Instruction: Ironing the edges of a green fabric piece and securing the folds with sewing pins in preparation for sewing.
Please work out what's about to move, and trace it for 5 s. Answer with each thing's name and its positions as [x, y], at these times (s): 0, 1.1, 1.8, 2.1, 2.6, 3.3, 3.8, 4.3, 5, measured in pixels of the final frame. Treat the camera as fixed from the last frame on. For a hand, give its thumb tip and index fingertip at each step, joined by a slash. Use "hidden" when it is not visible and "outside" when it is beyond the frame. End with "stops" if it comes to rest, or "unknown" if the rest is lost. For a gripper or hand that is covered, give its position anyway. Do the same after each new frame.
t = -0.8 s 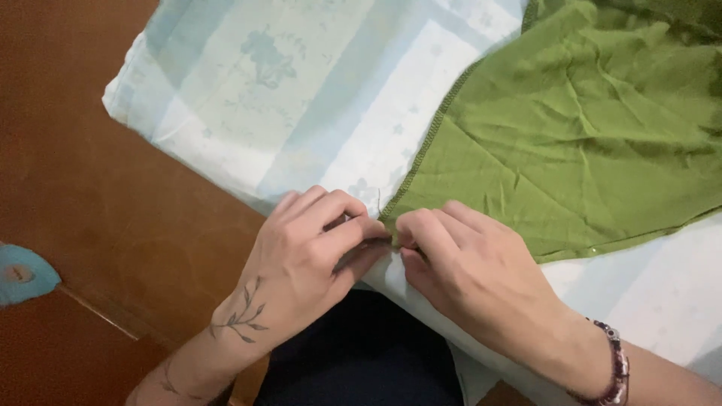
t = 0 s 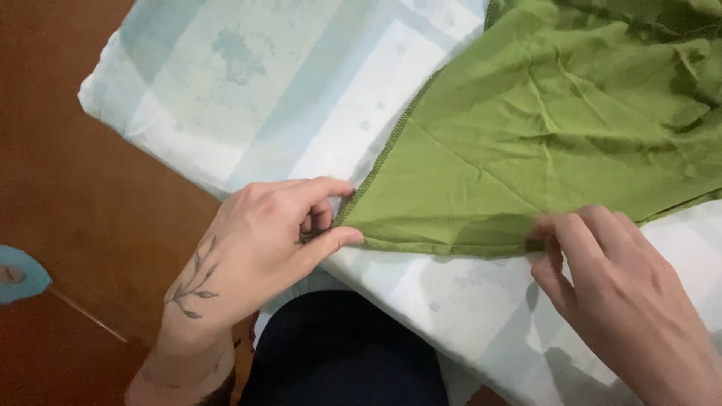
green fabric piece: [558, 130] [549, 126] [552, 124] [554, 129] [550, 133] [550, 134] [549, 130] [590, 99] [590, 99]
left hand: [359, 235]/[351, 209] [353, 218]/[320, 223] [333, 214]/[319, 216] [333, 214]/[314, 226] [338, 226]/[315, 239] [343, 228]/[338, 235] [332, 223]/[331, 232] [333, 196]/[325, 184] [426, 338]/[458, 231]
right hand: [547, 246]/[544, 237] [392, 263]/[382, 259] [380, 238]/[374, 236] [374, 241]/[373, 235] [374, 239]/[374, 238] [374, 241]/[369, 241] [374, 255]/[395, 231] [479, 247]/[478, 233] [549, 294]/[522, 261]

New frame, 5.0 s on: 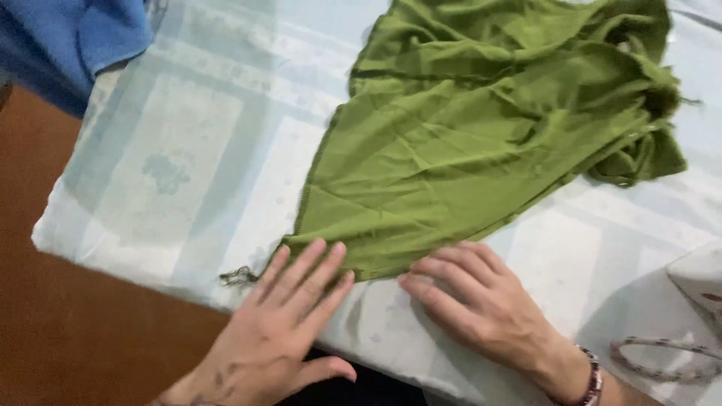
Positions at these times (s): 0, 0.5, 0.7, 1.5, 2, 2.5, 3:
green fabric piece: [479, 124] [479, 124] [471, 131] [456, 111] [456, 191] [436, 200] [520, 203]
left hand: [360, 371]/[353, 270] [344, 55]/[384, 41] [382, 31]/[426, 10] outside [496, 110]/[506, 103] [564, 125]/[538, 120] [592, 75]/[489, 55]
right hand: [426, 301]/[405, 281] [443, 309]/[463, 305] [447, 310]/[463, 307] [524, 243]/[521, 252] [527, 286]/[524, 268] [558, 208]/[548, 200] [704, 217]/[680, 258]

